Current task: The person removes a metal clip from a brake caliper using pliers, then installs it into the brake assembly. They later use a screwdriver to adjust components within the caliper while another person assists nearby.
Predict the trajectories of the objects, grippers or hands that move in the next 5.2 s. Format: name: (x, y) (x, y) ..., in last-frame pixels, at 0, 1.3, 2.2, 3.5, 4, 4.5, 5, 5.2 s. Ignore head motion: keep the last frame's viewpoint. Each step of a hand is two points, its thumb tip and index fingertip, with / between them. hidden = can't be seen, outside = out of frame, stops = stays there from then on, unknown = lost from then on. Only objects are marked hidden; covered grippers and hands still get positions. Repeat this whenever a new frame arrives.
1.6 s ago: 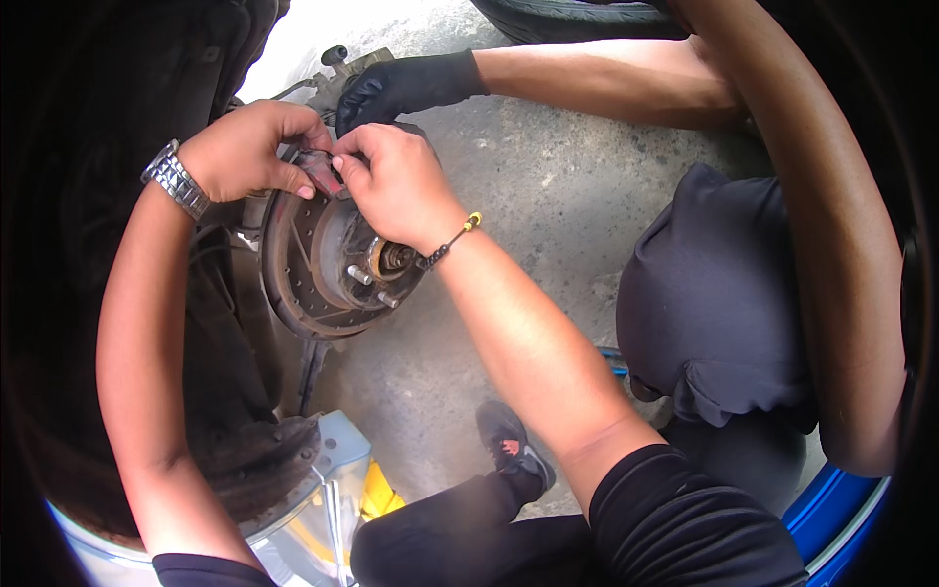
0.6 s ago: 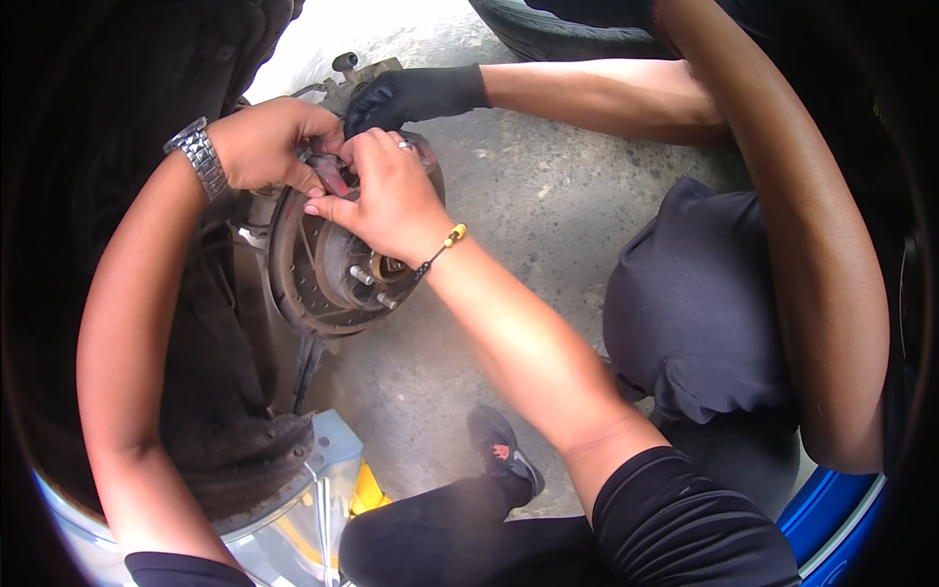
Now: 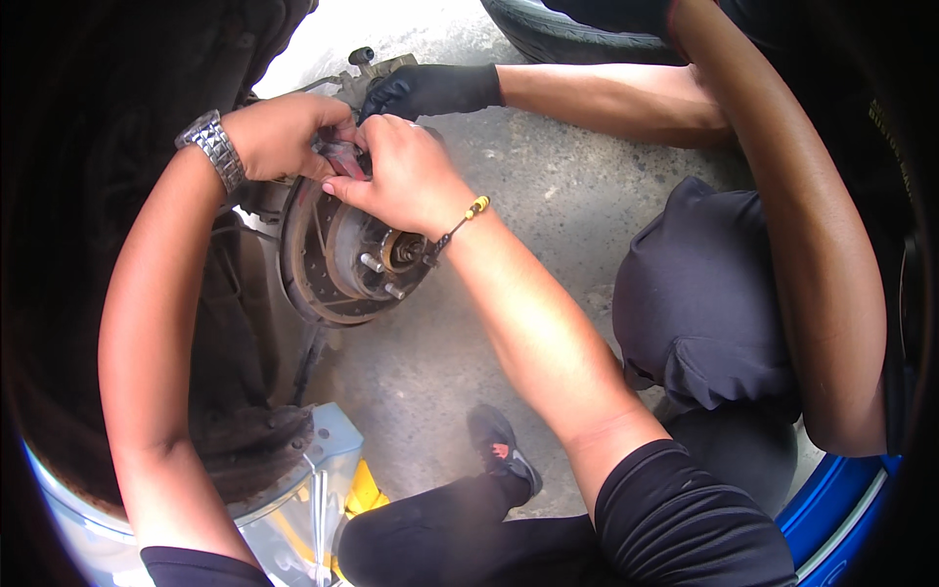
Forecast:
small metal brake pad clip: hidden (354, 135) (240, 546) (236, 394) (187, 401) (214, 413) (210, 446) (211, 448)
blue-handled pliers: hidden hidden hidden (569, 353) (496, 384) (467, 503) (464, 471) (460, 472)
left hand: (318, 180)/(340, 138) (344, 177)/(348, 128) (216, 550)/(215, 530) (214, 391)/(210, 368) (194, 417)/(182, 388) (228, 426)/(197, 405) (235, 464)/(193, 448) (237, 466)/(193, 452)
right hand: (334, 188)/(363, 142) (377, 128)/(382, 125) (281, 529)/(229, 538) (576, 354)/(580, 348) (516, 414)/(526, 387) (478, 564)/(503, 543) (477, 519)/(489, 509) (480, 516)/(480, 511)

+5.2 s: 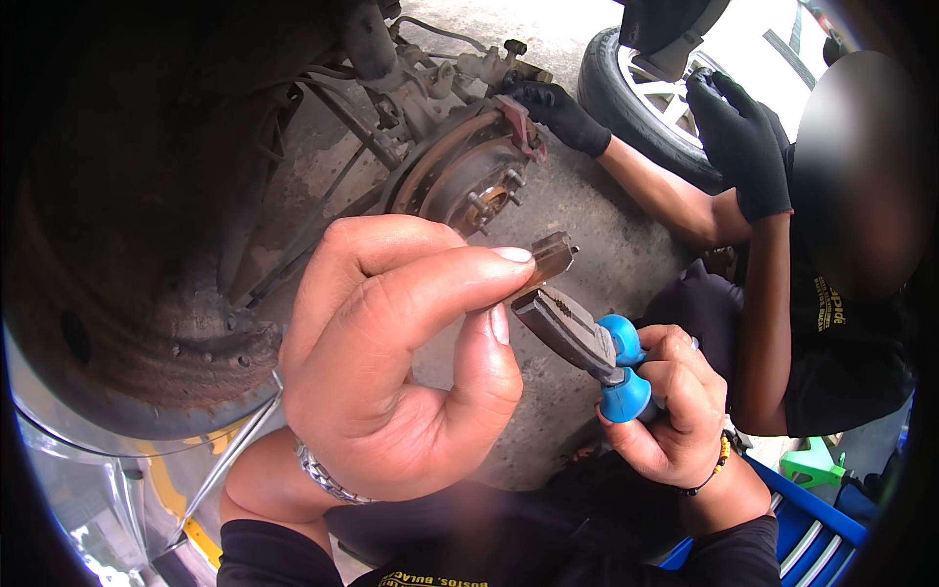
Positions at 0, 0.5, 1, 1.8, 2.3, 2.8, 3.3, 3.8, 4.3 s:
small metal brake pad clip: (537, 264) (535, 253) (540, 259) (533, 261) (529, 271) (517, 267) (511, 268) (536, 275) (479, 221)
blue-handled pliers: (612, 365) (613, 367) (616, 364) (610, 365) (624, 351) (614, 356) (620, 356) (617, 355) (601, 372)
left hand: (456, 314)/(499, 259) (462, 312)/(491, 256) (470, 308)/(496, 267) (463, 311)/(481, 272) (508, 359)/(512, 257) (490, 383)/(500, 275) (486, 386)/(497, 260) (499, 364)/(513, 270) (416, 231)/(455, 198)
right hand: (609, 409)/(639, 386) (612, 416)/(643, 391) (615, 412)/(645, 390) (615, 409)/(643, 389) (638, 405)/(668, 382) (645, 410)/(674, 378) (629, 395)/(675, 375) (623, 388)/(636, 338) (616, 445)/(618, 425)

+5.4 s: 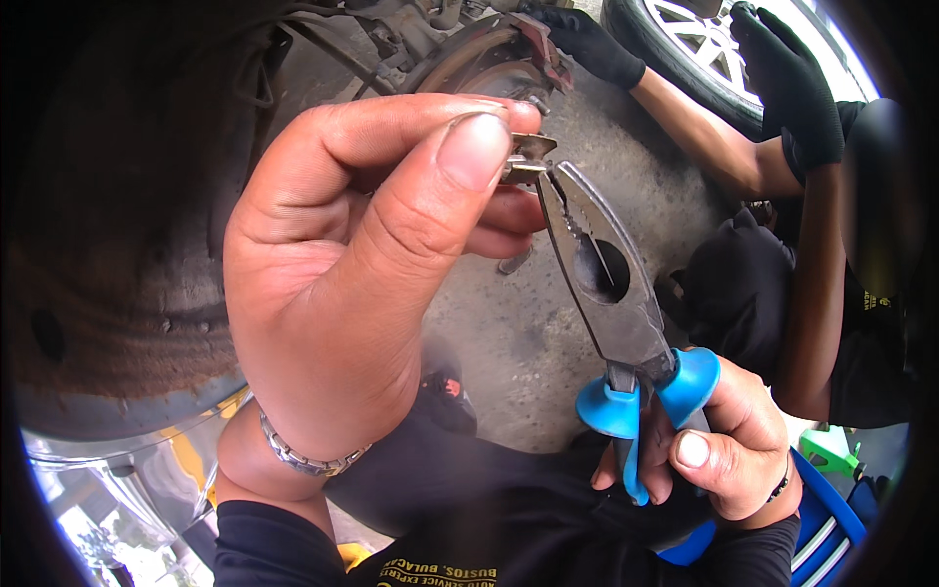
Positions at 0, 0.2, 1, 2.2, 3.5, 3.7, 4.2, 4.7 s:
small metal brake pad clip: (524, 157) (522, 154) (535, 157) (543, 166) (541, 187) (554, 194) (565, 192) (495, 140)
blue-handled pliers: (637, 352) (635, 350) (624, 360) (628, 371) (610, 393) (615, 399) (629, 388) (636, 396)
left hand: (404, 130)/(478, 104) (399, 144)/(476, 105) (417, 198)/(481, 131) (486, 258)/(508, 159) (504, 315)/(498, 194) (506, 319)/(514, 203) (469, 258)/(514, 169) (339, 151)/(465, 100)
right hand: (686, 447)/(643, 418) (681, 453)/(630, 398) (678, 459)/(627, 403) (658, 471)/(642, 431) (628, 497)/(609, 460) (632, 502)/(605, 454) (649, 491)/(603, 433) (654, 494)/(611, 444)

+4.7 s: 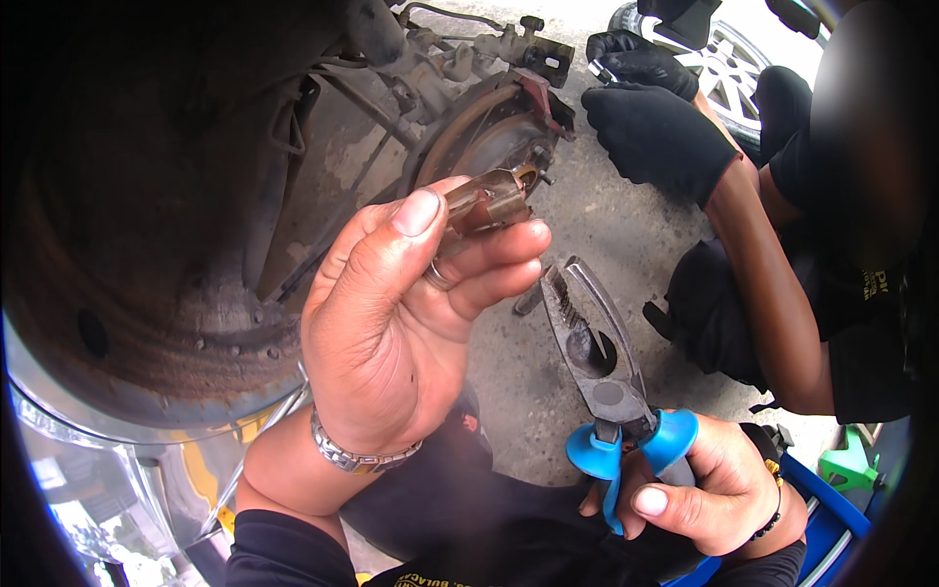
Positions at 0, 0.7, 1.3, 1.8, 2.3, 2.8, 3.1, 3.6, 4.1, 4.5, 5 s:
small metal brake pad clip: (486, 201) (517, 236) (559, 219) (574, 223) (577, 221) (586, 217) (584, 214) (560, 224) (548, 222) (536, 224) (530, 203)
blue-handled pliers: (621, 411) (591, 430) (621, 424) (640, 422) (637, 417) (639, 411) (636, 410) (605, 408) (595, 398) (585, 395) (592, 371)
left hand: (370, 209)/(463, 171) (415, 242)/(512, 207) (450, 251)/(521, 182) (489, 280)/(537, 160) (503, 280)/(549, 171) (508, 272)/(561, 182) (503, 270)/(561, 188) (470, 245)/(532, 216) (454, 235)/(520, 228) (445, 235)/(506, 231) (452, 188)/(517, 197)
right hand: (637, 499)/(600, 457) (641, 506)/(585, 488) (678, 496)/(607, 490) (696, 508)/(610, 468) (692, 504)/(602, 457) (699, 490)/(646, 485) (699, 488)/(647, 485) (674, 461)/(604, 480) (654, 455)/(585, 474) (629, 461)/(574, 450) (647, 424)/(620, 478)

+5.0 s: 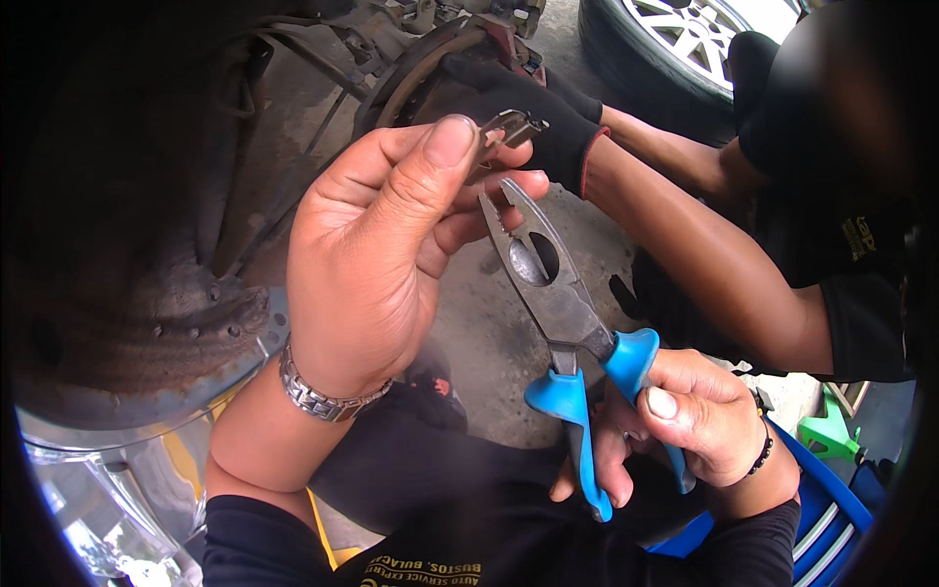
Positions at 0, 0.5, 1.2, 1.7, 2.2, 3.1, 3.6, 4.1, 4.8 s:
small metal brake pad clip: (502, 136) (482, 124) (469, 86) (497, 2) (474, 20) (507, 23) hidden hidden hidden
blue-handled pliers: (575, 332) (532, 423) (506, 333) (545, 333) stops
left hand: (406, 121)/(485, 131) (383, 100)/(469, 111) (413, 91)/(436, 68) outside (472, 9)/(487, 16) (452, 16)/(482, 40) (462, 11)/(477, 37) (474, 10)/(481, 24) (534, 33)/(485, 33)
right hand: (644, 394)/(613, 453) (581, 457)/(602, 448) (492, 341)/(489, 333) (450, 306)/(446, 302) (445, 304)/(441, 301) unknown

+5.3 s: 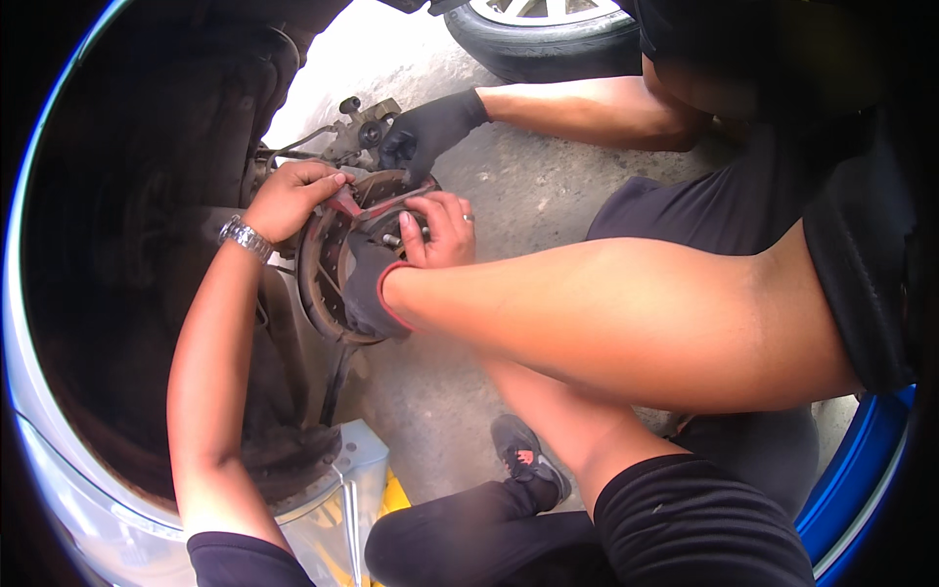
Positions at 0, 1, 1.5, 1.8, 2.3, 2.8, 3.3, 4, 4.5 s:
small metal brake pad clip: hidden (344, 182) (342, 186) (341, 189) (344, 185) (346, 182) (348, 178) (224, 300) (219, 436)
left hand: (342, 177)/(344, 188) (323, 188)/(336, 180) (322, 189)/(342, 178) (321, 184)/(351, 161) (363, 151)/(355, 184) (366, 146)/(349, 182) (348, 146)/(335, 159) (191, 322)/(208, 307) (198, 436)/(211, 436)
right hand: (407, 219)/(415, 201) (359, 192)/(359, 191) (356, 192)/(357, 188) (339, 211)/(358, 196) (341, 213)/(360, 198) (339, 214)/(360, 197) (363, 182)/(370, 181) (234, 286)/(234, 283) (215, 427)/(213, 415)

